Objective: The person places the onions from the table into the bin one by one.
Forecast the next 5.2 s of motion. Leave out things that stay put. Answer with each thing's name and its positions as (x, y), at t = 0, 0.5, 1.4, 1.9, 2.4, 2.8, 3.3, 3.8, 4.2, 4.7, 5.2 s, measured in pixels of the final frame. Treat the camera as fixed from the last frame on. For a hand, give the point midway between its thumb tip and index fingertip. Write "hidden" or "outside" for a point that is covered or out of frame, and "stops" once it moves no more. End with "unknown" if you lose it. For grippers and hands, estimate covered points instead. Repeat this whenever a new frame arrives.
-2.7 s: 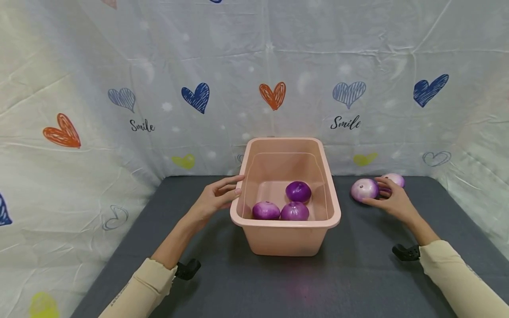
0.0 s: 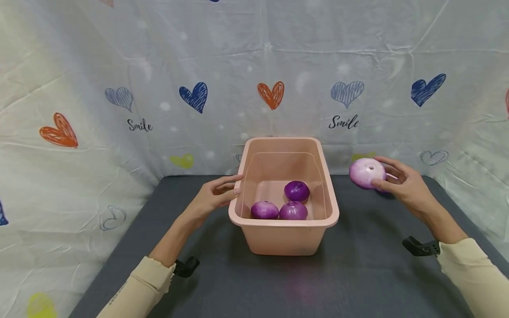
purple onion: (367, 173) (352, 164) (318, 163) (296, 211) (296, 211) hidden hidden hidden hidden hidden hidden
right hand: (354, 170) (339, 160) (307, 159) (320, 165) (358, 175) (382, 182) (389, 184) (384, 179) (376, 178) (371, 180) (370, 179)

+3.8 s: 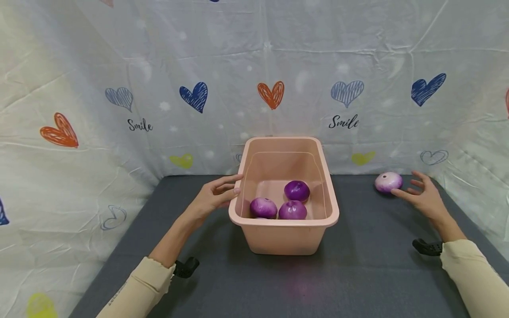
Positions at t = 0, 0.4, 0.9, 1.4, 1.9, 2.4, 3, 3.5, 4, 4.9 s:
purple onion: (388, 182) (388, 182) (388, 183) (386, 182) (391, 183) (394, 182) (393, 182) (389, 183) (376, 178) (345, 168)
right hand: (384, 179) (376, 177) (371, 179) (370, 179) (376, 180) (378, 179) (381, 180) (374, 180) (364, 176) (333, 165)

